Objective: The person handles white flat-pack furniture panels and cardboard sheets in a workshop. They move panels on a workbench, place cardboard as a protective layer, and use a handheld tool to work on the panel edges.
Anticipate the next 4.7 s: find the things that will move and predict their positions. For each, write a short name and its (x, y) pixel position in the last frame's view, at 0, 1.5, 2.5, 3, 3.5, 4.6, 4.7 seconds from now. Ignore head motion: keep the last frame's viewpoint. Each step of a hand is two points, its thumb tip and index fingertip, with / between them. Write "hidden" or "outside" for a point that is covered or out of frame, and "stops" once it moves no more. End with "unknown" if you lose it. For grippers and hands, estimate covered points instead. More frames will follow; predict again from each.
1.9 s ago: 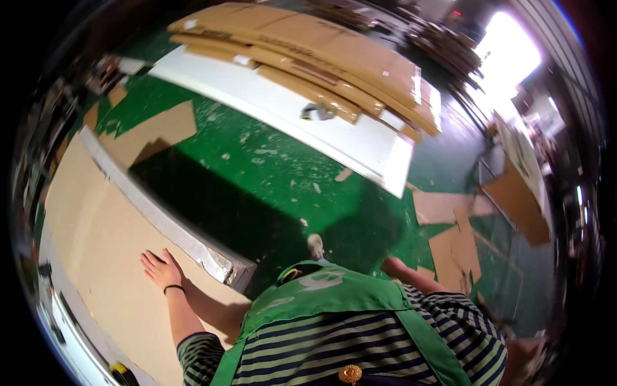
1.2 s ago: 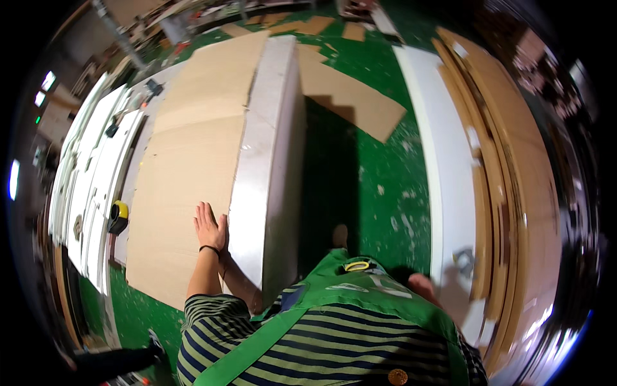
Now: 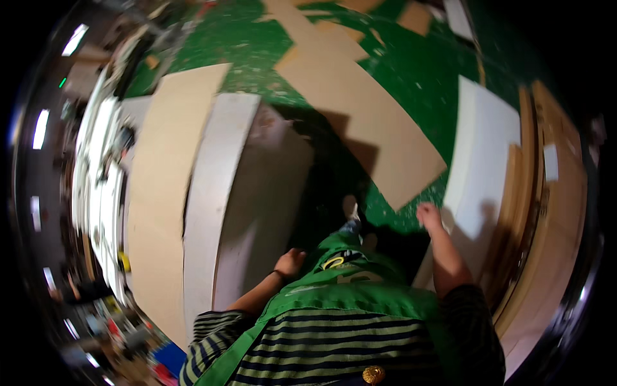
brown cardboard sheet with a slit: (364, 124) (374, 136) (525, 126) (543, 221) (382, 36) (204, 242) (204, 242)
left hand: (303, 256)/(299, 248) (355, 224)/(344, 209) (377, 133)/(393, 135) (424, 21)/(429, 21) unknown
right hand: (418, 208)/(418, 211) (414, 197)/(408, 201) unknown

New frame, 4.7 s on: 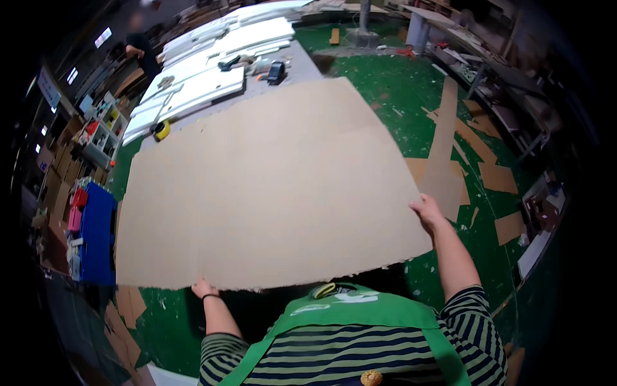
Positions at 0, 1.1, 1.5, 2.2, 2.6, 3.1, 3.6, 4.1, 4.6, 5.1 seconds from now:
brown cardboard sheet with a slit: (270, 207) (285, 187) (279, 177) (279, 177) (279, 177) (279, 177) (324, 161) (322, 148) (335, 142) (327, 151)
wide creased brown cardboard sheet: (246, 113) (246, 113) (246, 113) (246, 113) (246, 113) (246, 113) (273, 131) (288, 109) (283, 130) (272, 114)
left hand: (201, 271)/(197, 272) (397, 157)/(374, 146) (382, 141)/(361, 133) (380, 145)/(360, 141) (365, 165)/(347, 161) (370, 179)/(356, 171) (395, 148)/(377, 140) (395, 139)/(377, 131) (405, 137)/(391, 132) (380, 129)/(367, 124)
right hand: (412, 206)/(412, 198) (479, 160)/(474, 161) (457, 71)/(453, 60) (405, 3)/outside outside (357, 5)/(355, 1) (339, 74)/(338, 81) (339, 45)/(335, 49) (332, 70)/(328, 73) (318, 50)/(313, 52)

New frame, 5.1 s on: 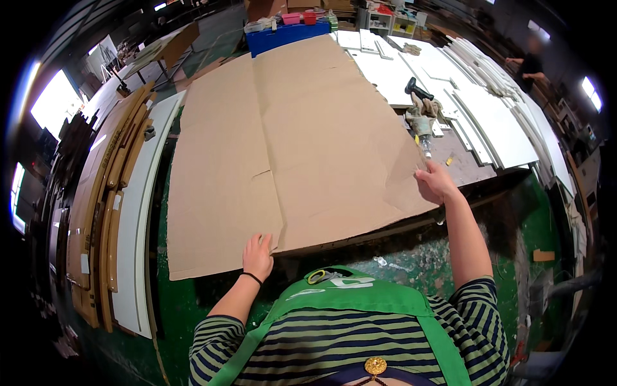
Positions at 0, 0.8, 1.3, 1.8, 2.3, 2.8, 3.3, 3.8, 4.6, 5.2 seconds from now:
brown cardboard sheet with a slit: (220, 174) (215, 168) (217, 167) (203, 170) (216, 173) (206, 171) (207, 171) (206, 169) (202, 167) (241, 139)
wide creased brown cardboard sheet: (337, 145) (325, 146) (324, 144) (307, 114) (311, 113) (303, 145) (304, 148) (304, 143) (305, 140) (327, 137)
left hand: (266, 255)/(269, 236) (235, 251)/(241, 231) (236, 249)/(243, 233) (197, 238)/(203, 217) (255, 248)/(262, 234) (255, 257)/(260, 245) (256, 256)/(256, 248) (256, 247)/(256, 240) (244, 255)/(243, 244) (252, 259)/(236, 231)
right hand: (416, 172)/(416, 167) (405, 189)/(402, 176) (344, 257)/(332, 232) (362, 185)/(361, 174) (376, 202)/(372, 186) (332, 245)/(316, 232) (329, 255)/(313, 242) (328, 250)/(316, 238) (330, 238)/(321, 231) (318, 239)/(310, 224)

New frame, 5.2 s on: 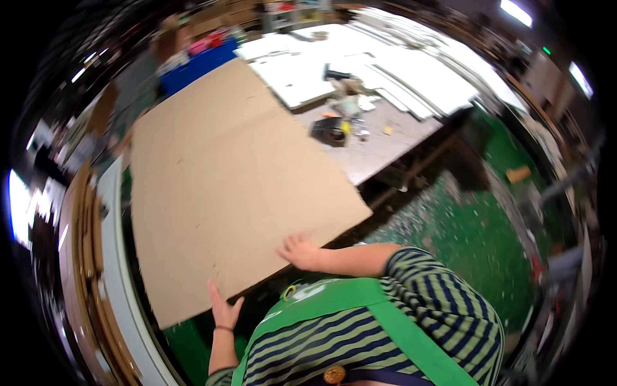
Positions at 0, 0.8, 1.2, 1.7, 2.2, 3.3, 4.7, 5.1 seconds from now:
large white furniture panel: (424, 77) (424, 77) (424, 77) (424, 77) (424, 77) (444, 85) (442, 98) (452, 94)
left hand: (241, 300)/(215, 280) (331, 229)/(327, 211) (423, 192)/(422, 196) (456, 129)/(455, 136) (455, 121)/(454, 122) (459, 123)/(457, 120) (433, 140)/(437, 150) (431, 124)/(430, 134)
right hand: (293, 258)/(280, 247) (404, 241)/(402, 229) (468, 214)/(467, 209) (496, 149)/(494, 147) (518, 116)/(517, 115) (511, 108)/(510, 105) (483, 111)/(481, 114) (478, 109)/(478, 115)

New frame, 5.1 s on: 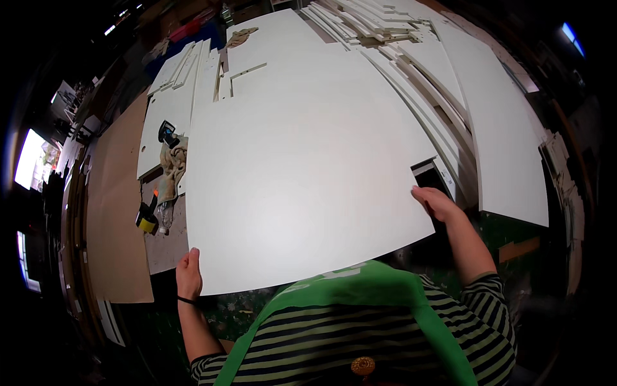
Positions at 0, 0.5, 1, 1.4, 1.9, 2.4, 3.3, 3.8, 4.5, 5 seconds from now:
large white furniture panel: (304, 174) (290, 150) (390, 97) (440, 103) (429, 81) stops
white rectangular furniture panel: hidden hidden hidden (327, 90) (327, 90) (310, 130) (428, 126) (483, 116) (485, 109) (485, 109)
wide white furniture panel: hidden hidden hidden hidden (390, 116) (390, 116) (390, 116) (390, 116) (318, 134) (302, 159)
left hand: (194, 251)/(203, 258) (181, 250)/(188, 252) (266, 147)/(267, 150) (373, 114)/(366, 127) (336, 149)/(317, 136) (290, 200)/(265, 188) (356, 142)/(349, 154) (402, 161)/(397, 153) (275, 213)/(272, 221) (225, 220)/(233, 229)
right hand: (416, 188)/(415, 199) (417, 142)/(413, 158) (495, 107)/(492, 121) (525, 140)/(529, 154) (461, 145)/(455, 142) (382, 178)/(387, 188) (486, 195)/(480, 201) (516, 176)/(520, 167) (406, 154)/(420, 147) (406, 169)/(414, 177)

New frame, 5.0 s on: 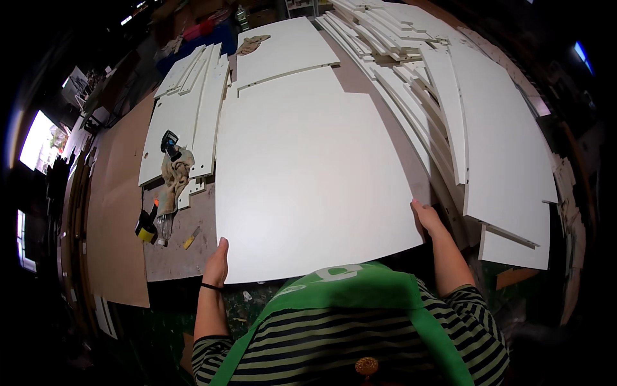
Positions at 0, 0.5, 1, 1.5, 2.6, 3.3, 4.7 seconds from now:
wide white furniture panel: (308, 183) (309, 193) (434, 178) (497, 150) (494, 133) stops
white furniture panel with sticker: (294, 84) (294, 84) (294, 84) (294, 84) (301, 153) (322, 165) (306, 177)
left hand: (225, 240)/(232, 248) (186, 253)/(202, 256) (251, 196)/(264, 210) (409, 151)/(414, 161) (274, 228)/(257, 222) (286, 263)/(271, 251) (311, 262)/(296, 243)
right hand: (414, 201)/(422, 208) (421, 204)/(417, 215) (523, 219)/(516, 232) (533, 198)/(541, 191) (374, 197)/(389, 183) (387, 228)/(406, 213) (391, 250)/(402, 226)

